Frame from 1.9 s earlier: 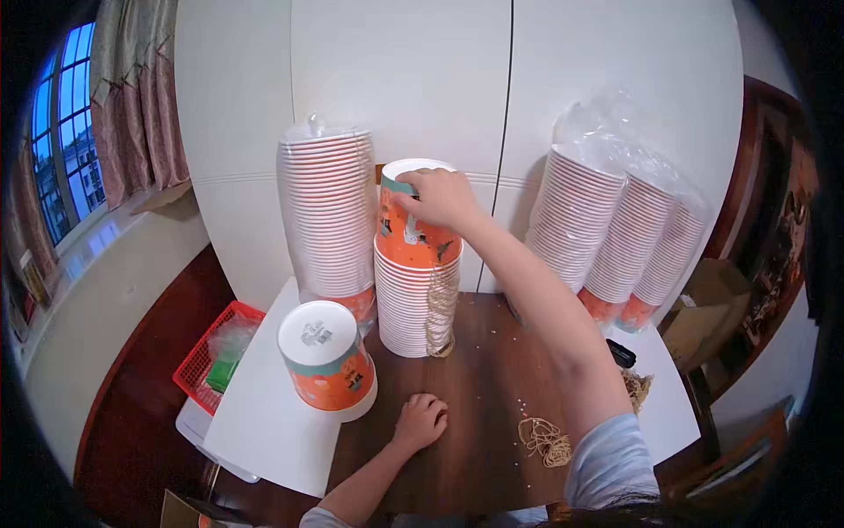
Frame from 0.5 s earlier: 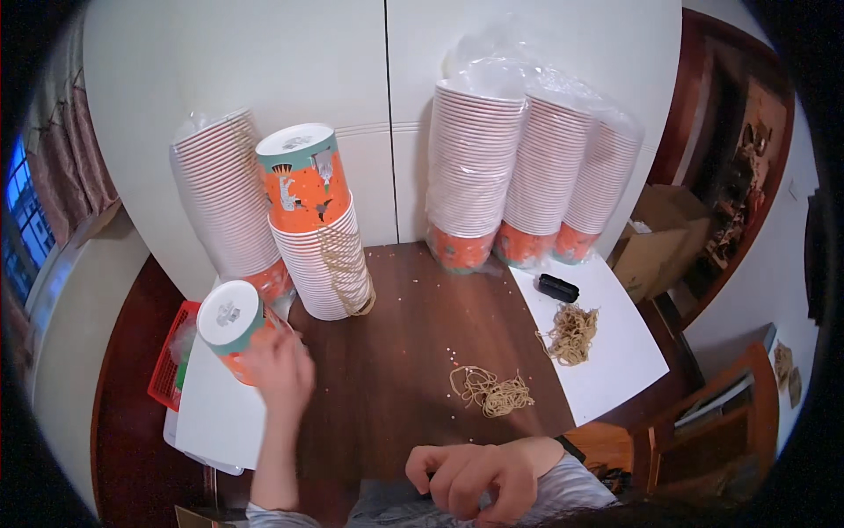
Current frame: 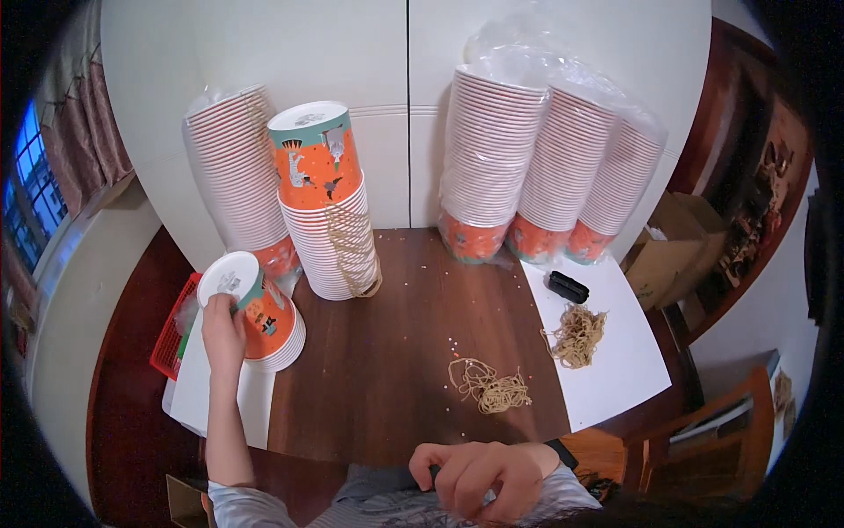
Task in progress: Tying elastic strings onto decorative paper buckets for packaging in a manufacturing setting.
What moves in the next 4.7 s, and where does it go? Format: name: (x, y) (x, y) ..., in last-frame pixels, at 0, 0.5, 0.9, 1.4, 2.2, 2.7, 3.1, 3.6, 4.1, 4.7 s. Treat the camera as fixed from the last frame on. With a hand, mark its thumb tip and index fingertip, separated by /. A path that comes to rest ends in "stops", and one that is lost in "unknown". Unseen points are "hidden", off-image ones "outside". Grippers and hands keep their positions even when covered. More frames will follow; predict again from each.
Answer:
orange Halloween paper bucket: (249, 306) (218, 256) (311, 316) (394, 313) (404, 306) (389, 318) (393, 317) (398, 313) (392, 311) (392, 311)
single tan string: hidden hidden hidden hidden hidden hidden hidden (450, 377) (427, 369) (445, 349)
left hand: (236, 314)/(230, 303) (183, 295)/(174, 282) (238, 321)/(242, 314) (331, 315)/(333, 307) (362, 345)/(355, 330) (344, 336)/(336, 334) (350, 341)/(341, 335) (352, 342)/(332, 326) (419, 375)/(412, 357) (425, 392)/(423, 385)
right hand: (476, 521)/(483, 518) (481, 496)/(484, 496) (424, 391)/(424, 361) (447, 328)/(447, 297) (450, 341)/(455, 313) (458, 331)/(458, 311) (459, 369)/(455, 364) (459, 370)/(457, 368) (437, 364)/(436, 362) (457, 344)/(451, 341)

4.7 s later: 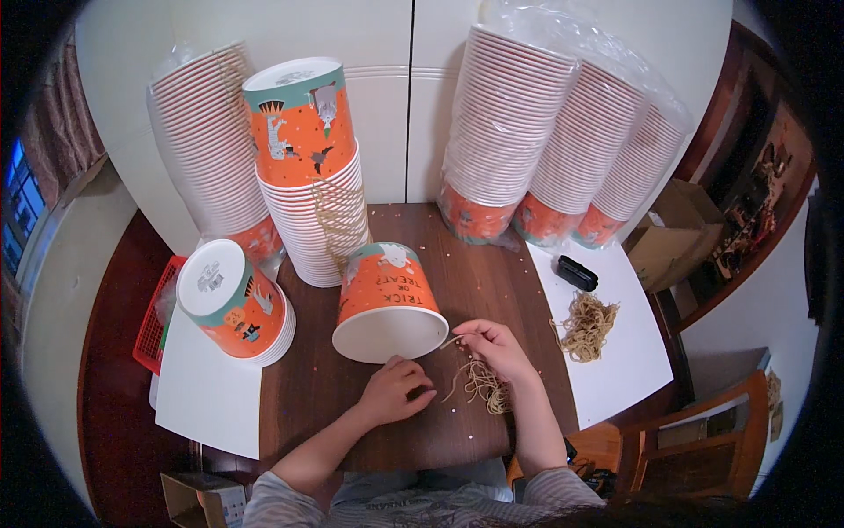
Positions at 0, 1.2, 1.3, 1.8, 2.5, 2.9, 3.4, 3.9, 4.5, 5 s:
orange Halloween paper bucket: (389, 302) (402, 304) (400, 305) (401, 304) (405, 306) (406, 306) (414, 304) (406, 305) (368, 320) (373, 316)
single tan string: (451, 343) (426, 356) (425, 357) (425, 357) (421, 365) (418, 370) (422, 367) (429, 357) (428, 308) (430, 312)
left hand: (428, 391)/(425, 382) (414, 367)/(405, 364) (414, 366)/(403, 363) (414, 367)/(404, 362) (415, 372)/(406, 364) (415, 376)/(409, 361) (408, 363)/(413, 348) (421, 362)/(420, 356) (421, 325)/(413, 321) (417, 315)/(419, 318)
right hand: (464, 338)/(457, 334) (435, 358)/(440, 354) (432, 361)/(438, 355) (432, 360)/(437, 355) (422, 365)/(428, 358) (416, 372)/(424, 360) (420, 366)/(431, 359) (425, 357)/(439, 352) (424, 314)/(429, 296) (428, 316)/(428, 304)

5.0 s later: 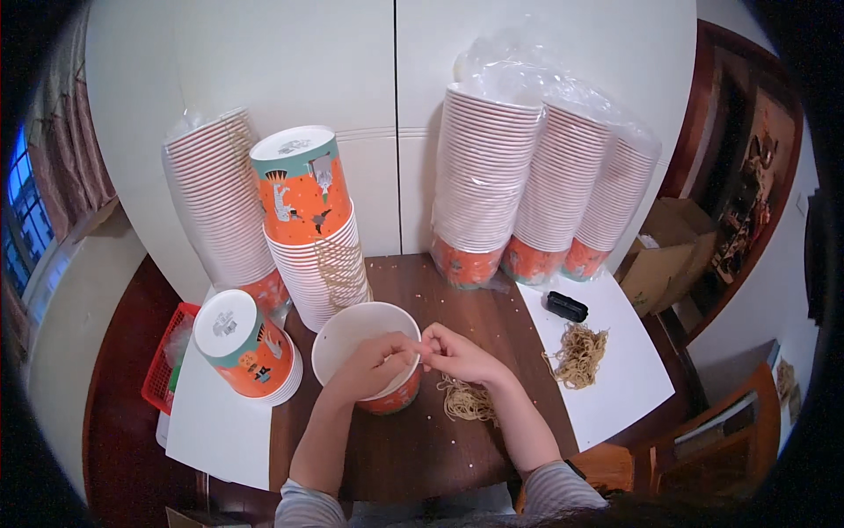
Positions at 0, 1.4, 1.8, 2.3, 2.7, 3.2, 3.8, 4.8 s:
orange Halloween paper bucket: (369, 356) (346, 347) stops
single tan string: (422, 352) (401, 356) (414, 354) (421, 346) (422, 340) (413, 344) (405, 349) (402, 354)
left hand: (409, 355)/(412, 358) (388, 327)/(396, 329) (403, 341)/(409, 333) (410, 351)/(410, 347) (411, 350)/(411, 352) (402, 346)/(404, 350) (399, 352)/(395, 348) (394, 344)/(389, 333)
right hand: (421, 357)/(421, 347) (394, 380)/(398, 369) (424, 355)/(429, 359) (429, 338)/(430, 341) (438, 335)/(435, 331) (423, 352)/(424, 344) (405, 366)/(405, 359) (406, 353)/(409, 346)

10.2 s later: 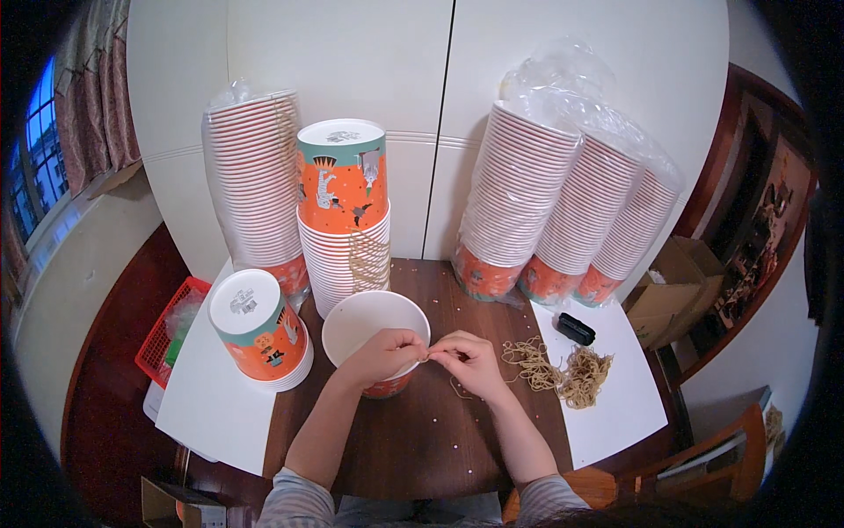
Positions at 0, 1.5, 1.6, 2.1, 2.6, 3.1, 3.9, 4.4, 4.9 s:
single tan string: (431, 358) (425, 359) (425, 359) (422, 362) (420, 366) (422, 390) (409, 432) (409, 436) (407, 452)
left hand: (422, 351)/(424, 358) (413, 343)/(413, 343) (413, 341)/(412, 341) (408, 335)/(406, 335) (411, 335)/(408, 334) (411, 376)/(410, 366) (409, 441)/(413, 438) (411, 448)/(414, 445) (407, 439)/(409, 435)
right hand: (434, 355)/(433, 350) (430, 360)/(429, 360) (429, 360)/(429, 360) (427, 367)/(430, 364) (428, 371)/(429, 368) (431, 403)/(429, 397) (411, 458)/(410, 457) (412, 464)/(414, 459) (414, 474)/(412, 472)

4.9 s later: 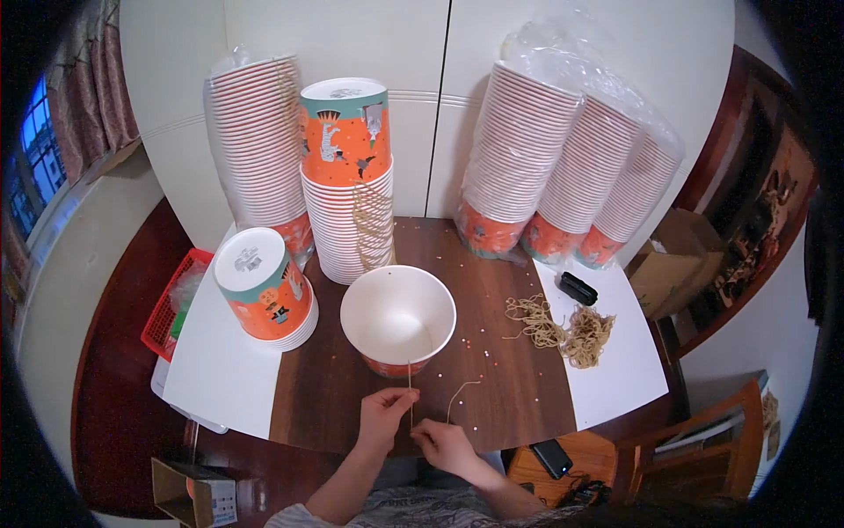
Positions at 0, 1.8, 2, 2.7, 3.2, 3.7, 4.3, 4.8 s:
orange Halloween paper bucket: (398, 319) (398, 319) (398, 319) (398, 319) (408, 321) (476, 312) stops
single tan string: (411, 409) (431, 421) (477, 399) (501, 409) (467, 355) (483, 352) (418, 346) (424, 351)
left hand: (412, 395)/(414, 391) (388, 384)/(393, 383) (379, 392)/(381, 389) (342, 338)/(342, 333) (395, 278)/(396, 267) (429, 319)/(427, 294) (405, 321)/(408, 314) (397, 318)/(401, 315)
right hand: (419, 433)/(417, 430) (457, 475)/(449, 457) (536, 424)/(535, 405) (579, 403)/(568, 402) (468, 314)/(456, 315) (484, 328)/(482, 321) (434, 380)/(434, 364) (443, 337)/(443, 329)

